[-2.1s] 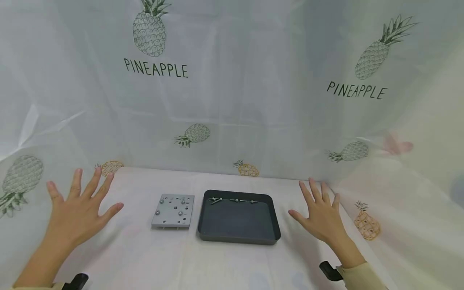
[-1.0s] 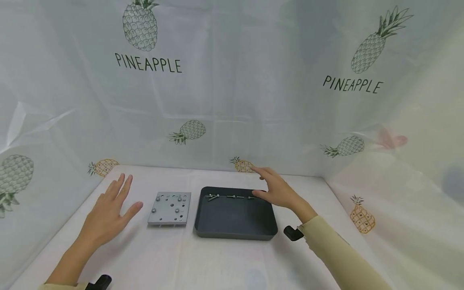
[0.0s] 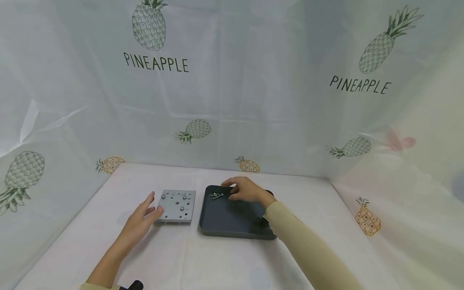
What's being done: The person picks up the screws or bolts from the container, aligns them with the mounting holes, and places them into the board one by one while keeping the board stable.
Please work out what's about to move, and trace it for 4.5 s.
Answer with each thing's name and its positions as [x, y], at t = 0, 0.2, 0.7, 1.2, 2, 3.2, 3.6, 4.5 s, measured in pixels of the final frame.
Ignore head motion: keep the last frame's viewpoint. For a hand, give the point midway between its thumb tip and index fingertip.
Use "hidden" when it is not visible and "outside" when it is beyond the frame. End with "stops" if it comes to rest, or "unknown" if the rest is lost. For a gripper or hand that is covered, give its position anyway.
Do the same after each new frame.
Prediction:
long silver bolt: [218, 197] [218, 197] [218, 197] [218, 197] [217, 198] [193, 186] [179, 188] [169, 190]
left hand: [155, 202] [158, 203] [159, 207] [159, 211] stops
right hand: [226, 194] [224, 196] [223, 200] [223, 202] [222, 200] [192, 185] [177, 186] [166, 189]

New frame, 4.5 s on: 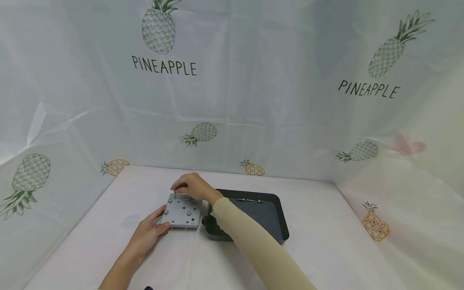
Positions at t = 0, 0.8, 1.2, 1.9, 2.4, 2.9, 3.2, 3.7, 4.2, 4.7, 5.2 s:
silver screw: [219, 199] [219, 199] [219, 199] [219, 199] [219, 199] [218, 200] [218, 201] [221, 202] [220, 203] [217, 202] [196, 196]
right hand: [172, 192] [175, 194] [196, 191] [223, 200] [224, 204] [221, 205] [219, 204] [223, 204] [222, 206] [218, 203] [195, 196]

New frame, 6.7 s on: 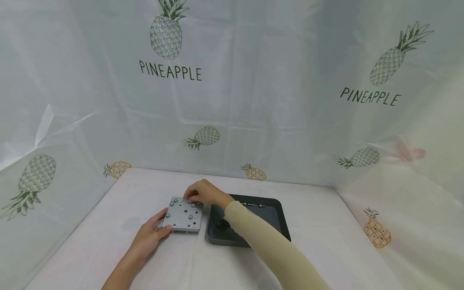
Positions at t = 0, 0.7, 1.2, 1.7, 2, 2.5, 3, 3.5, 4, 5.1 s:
short silver screw: [221, 202] [221, 202] [221, 202] [221, 202] [222, 205] [222, 207] [221, 207] [214, 218] stops
right hand: [185, 203] [213, 201] [225, 207] [224, 208] [223, 211] [221, 210] [221, 210] [221, 214] [217, 220] [217, 222]

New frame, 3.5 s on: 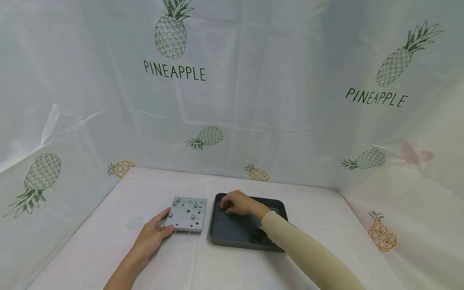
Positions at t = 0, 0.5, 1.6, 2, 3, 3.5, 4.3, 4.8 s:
short silver screw: [216, 218] [216, 218] [218, 219] [220, 216] [209, 200] [201, 200] stops
right hand: [223, 214] [219, 220] [220, 223] [222, 220] [209, 201] [201, 201] stops

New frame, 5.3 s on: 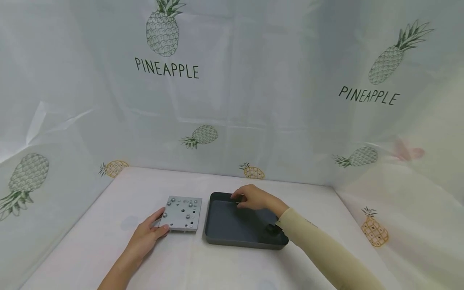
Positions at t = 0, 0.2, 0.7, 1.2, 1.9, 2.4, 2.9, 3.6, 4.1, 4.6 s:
silver hex bolt: [240, 202] [240, 202] [240, 202] [242, 206] [242, 208] [241, 206] [236, 203] [218, 199] [204, 202] [198, 205]
right hand: [235, 205] [242, 207] [244, 209] [243, 211] [245, 211] [244, 208] [236, 204] [218, 198] [204, 202] [197, 206]

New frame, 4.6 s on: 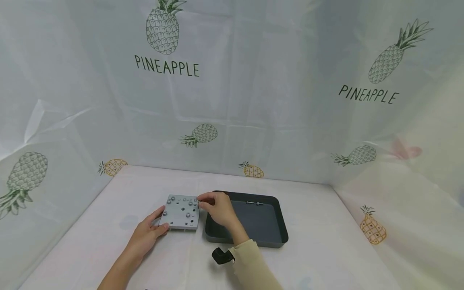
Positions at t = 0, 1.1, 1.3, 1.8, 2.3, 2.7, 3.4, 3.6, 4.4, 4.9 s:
right hand: [197, 204] [194, 206] [193, 206] [192, 209] [192, 210] [192, 211] [239, 199] [251, 203] [252, 208] [253, 210]

